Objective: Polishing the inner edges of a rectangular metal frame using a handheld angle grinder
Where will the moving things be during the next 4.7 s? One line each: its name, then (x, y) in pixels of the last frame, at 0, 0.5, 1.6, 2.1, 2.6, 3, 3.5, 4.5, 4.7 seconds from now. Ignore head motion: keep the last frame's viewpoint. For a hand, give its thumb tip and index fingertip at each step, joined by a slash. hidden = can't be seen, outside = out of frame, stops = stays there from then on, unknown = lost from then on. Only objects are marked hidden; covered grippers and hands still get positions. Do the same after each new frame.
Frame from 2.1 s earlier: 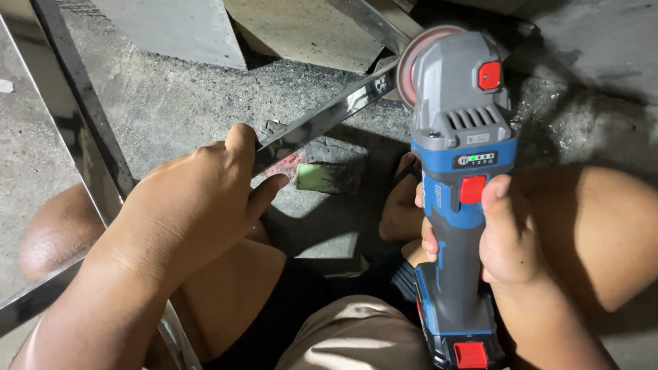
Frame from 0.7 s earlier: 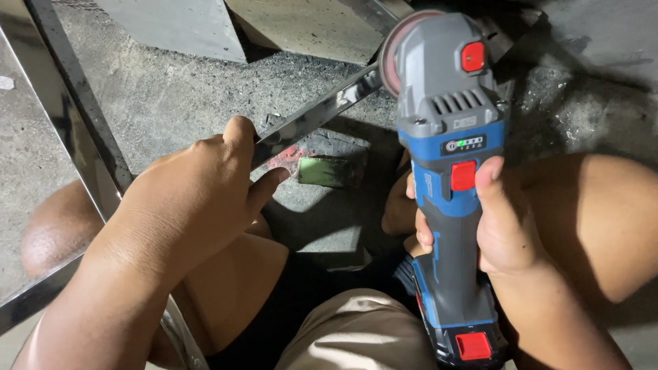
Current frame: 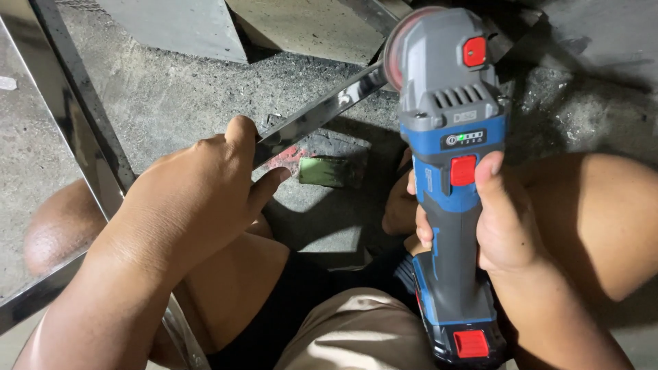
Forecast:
right hand: (496, 163)/(416, 182) (554, 137)/(450, 152) (501, 153)/(422, 182) (504, 153)/(420, 181) (487, 171)/(416, 204) (506, 166)/(421, 185) (485, 174)/(418, 221) (491, 163)/(417, 194) (489, 167)/(415, 199)

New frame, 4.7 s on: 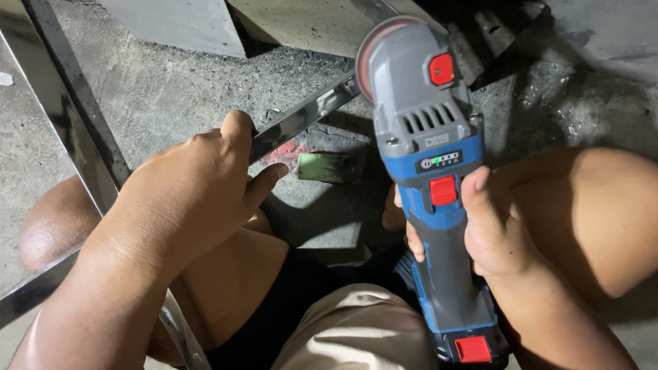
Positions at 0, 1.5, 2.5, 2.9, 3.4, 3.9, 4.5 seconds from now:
right hand: (490, 163)/(415, 196) (514, 153)/(428, 168) (482, 173)/(465, 145) (441, 204)/(441, 167) (435, 208)/(429, 182) (439, 197)/(439, 166) (446, 193)/(443, 162)

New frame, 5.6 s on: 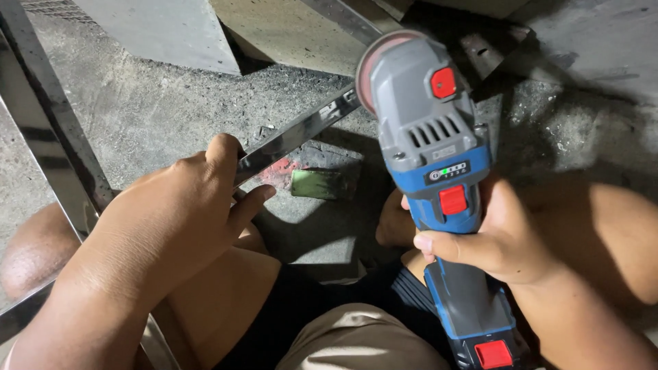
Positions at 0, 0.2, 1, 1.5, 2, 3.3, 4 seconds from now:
right hand: (421, 238)/(412, 204) (422, 239)/(417, 208) (478, 207)/(471, 168) (428, 207)/(432, 186) (417, 209)/(422, 188) (411, 210)/(420, 194) (405, 214)/(429, 218)

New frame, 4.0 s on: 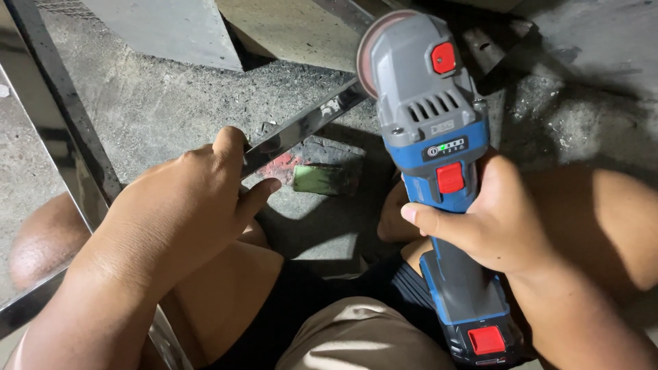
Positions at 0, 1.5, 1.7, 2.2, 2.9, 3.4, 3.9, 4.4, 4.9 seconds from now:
right hand: (407, 207)/(431, 212) (413, 204)/(424, 185) (412, 209)/(417, 190) (409, 205)/(428, 207) (424, 195)/(430, 167) (422, 204)/(425, 179) (412, 218)/(431, 211) (427, 198)/(432, 173) (421, 209)/(428, 189)

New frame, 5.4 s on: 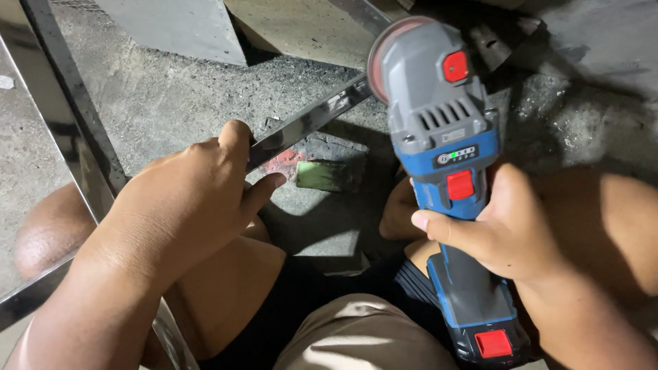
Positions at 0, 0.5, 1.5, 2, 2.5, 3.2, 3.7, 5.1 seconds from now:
right hand: (419, 215)/(425, 191) (431, 202)/(435, 169) (416, 219)/(429, 205) (425, 205)/(434, 185) (410, 223)/(438, 216) (417, 228)/(430, 210) (501, 252)/(473, 179) (493, 179)/(419, 191)

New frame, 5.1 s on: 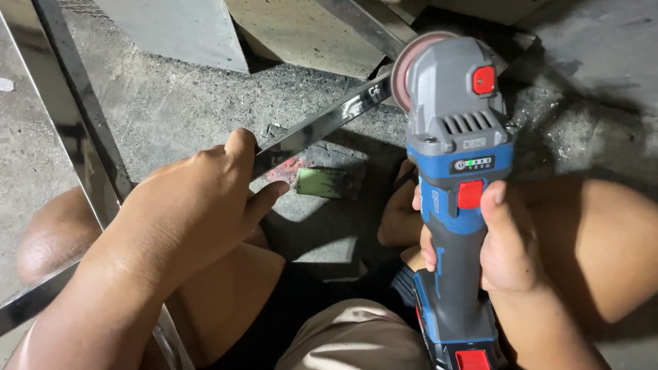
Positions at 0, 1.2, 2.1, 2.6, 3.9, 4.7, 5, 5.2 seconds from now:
right hand: (498, 189)/(424, 199) (507, 167)/(429, 172) (493, 177)/(420, 184) (487, 178)/(417, 185) (476, 194)/(404, 212) (474, 187)/(411, 204) (463, 197)/(400, 214) (474, 189)/(405, 198)

